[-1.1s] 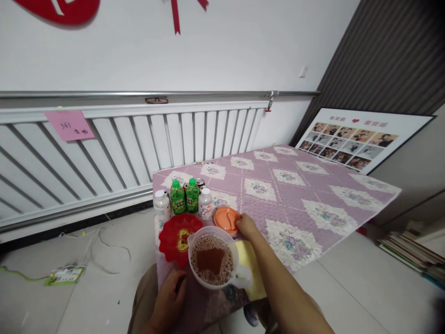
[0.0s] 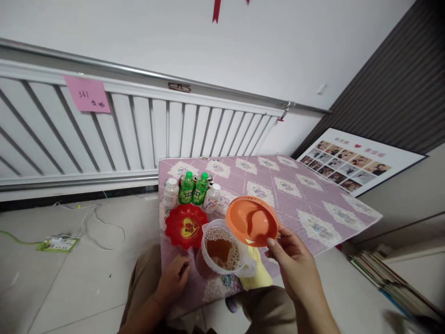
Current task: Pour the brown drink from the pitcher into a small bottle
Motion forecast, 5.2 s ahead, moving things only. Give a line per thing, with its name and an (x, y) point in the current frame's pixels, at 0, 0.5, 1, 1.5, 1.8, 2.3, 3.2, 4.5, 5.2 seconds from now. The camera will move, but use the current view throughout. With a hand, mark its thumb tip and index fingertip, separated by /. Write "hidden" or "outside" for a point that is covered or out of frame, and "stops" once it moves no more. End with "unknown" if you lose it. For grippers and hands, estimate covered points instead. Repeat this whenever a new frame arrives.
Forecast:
orange pitcher lid: (252, 221) (232, 236) (227, 241) (227, 243) stops
left hand: (187, 266)/(191, 265) (181, 256)/(184, 250) (213, 252)/(208, 223) (213, 257)/(210, 226) (208, 257)/(210, 226) (208, 260)/(208, 226) (211, 261)/(207, 227) (219, 273)/(203, 229) (218, 273)/(204, 228)
right hand: (267, 236)/(270, 226) (252, 255)/(246, 243) (245, 264)/(235, 252) (246, 267)/(237, 257) (246, 268)/(236, 258) (244, 265)/(234, 258) (240, 262)/(231, 257) (232, 247)/(227, 234) (238, 260)/(235, 255)

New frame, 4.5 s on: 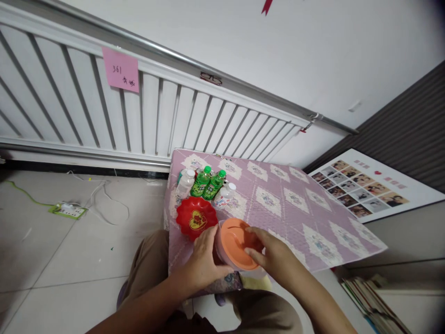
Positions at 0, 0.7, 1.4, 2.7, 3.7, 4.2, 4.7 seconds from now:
right hand: (249, 249)/(244, 235) (255, 263)/(252, 257) (244, 239)/(229, 231) (239, 245)/(235, 234) (239, 242)/(239, 236) (241, 255)/(244, 248) (233, 247)/(242, 253)

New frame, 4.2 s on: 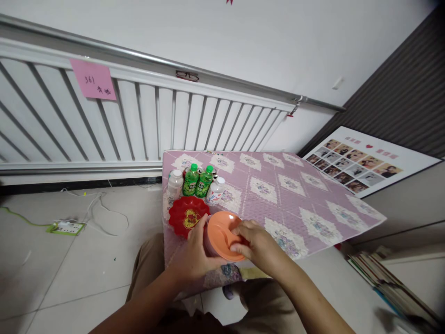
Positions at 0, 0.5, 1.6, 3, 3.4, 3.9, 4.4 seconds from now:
orange pitcher lid: (227, 236) (227, 235) (228, 236) (234, 237) (238, 241) (238, 241) (225, 234)
clear plastic pitcher: (221, 249) (220, 247) (222, 249) (232, 254) (237, 256) (234, 256) (218, 249)
left hand: (224, 260)/(206, 216) (224, 261)/(206, 217) (221, 263)/(203, 218) (237, 266)/(231, 212) (238, 270)/(244, 224) (237, 267)/(242, 215) (217, 266)/(204, 218)
right hand: (230, 247)/(233, 239) (222, 239)/(232, 244) (228, 236)/(222, 232) (263, 235)/(258, 230) (256, 254)/(245, 261) (255, 250)/(248, 255) (229, 236)/(230, 231)

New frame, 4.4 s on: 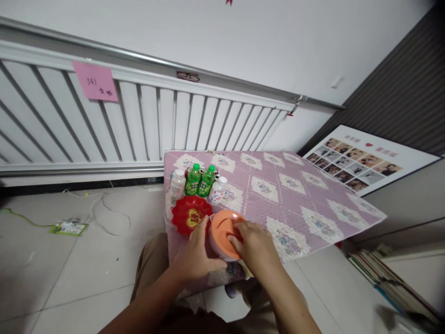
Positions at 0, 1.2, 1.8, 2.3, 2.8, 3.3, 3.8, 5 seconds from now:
clear plastic pitcher: (222, 248) (224, 239) (223, 240) (222, 240) (222, 241) stops
left hand: (222, 264)/(207, 217) (233, 264)/(214, 216) stops
right hand: (232, 234)/(234, 230) (233, 229)/(235, 232) (234, 230)/(236, 232) (234, 230)/(235, 231) (235, 230)/(235, 231) (234, 231)/(234, 232) (231, 229)/(235, 219) (238, 221)/(227, 219)

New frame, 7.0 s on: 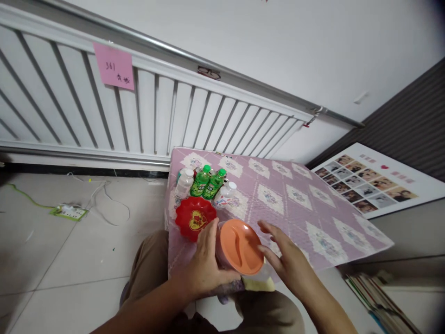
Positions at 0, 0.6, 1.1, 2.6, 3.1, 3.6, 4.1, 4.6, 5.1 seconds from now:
left hand: (236, 277)/(217, 220) (232, 271)/(223, 224) (234, 276)/(219, 225) (236, 275)/(221, 225) (241, 277)/(219, 223) (239, 276)/(219, 223) (238, 274)/(222, 224) (239, 279)/(229, 229) (223, 278)/(216, 228)
right hand: (259, 244)/(255, 223) (259, 267)/(254, 259) (252, 246)/(248, 237) (239, 235)/(245, 228) (240, 242)/(241, 228) (240, 242)/(241, 228) (238, 241)/(242, 230) (239, 242)/(240, 233) (279, 253)/(275, 246)

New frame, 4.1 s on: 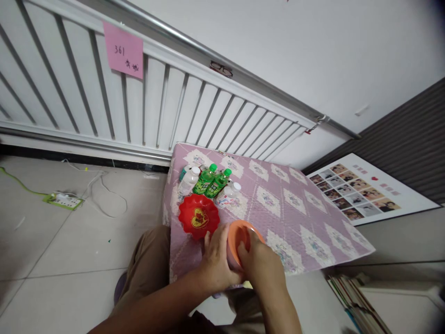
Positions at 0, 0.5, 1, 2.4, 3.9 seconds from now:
orange pitcher lid: (244, 244) (244, 245) (243, 247) (293, 222) (261, 190)
clear plastic pitcher: (236, 252) (237, 254) (237, 259) (278, 232) (252, 202)
left hand: (241, 274)/(227, 224) (243, 278)/(234, 229) (226, 277)/(222, 228) (202, 255)/(203, 255) (201, 257)/(202, 255)
right hand: (244, 242)/(247, 231) (245, 243)/(245, 234) (285, 256)/(278, 248) (316, 237)/(305, 246) (266, 251)/(264, 247)

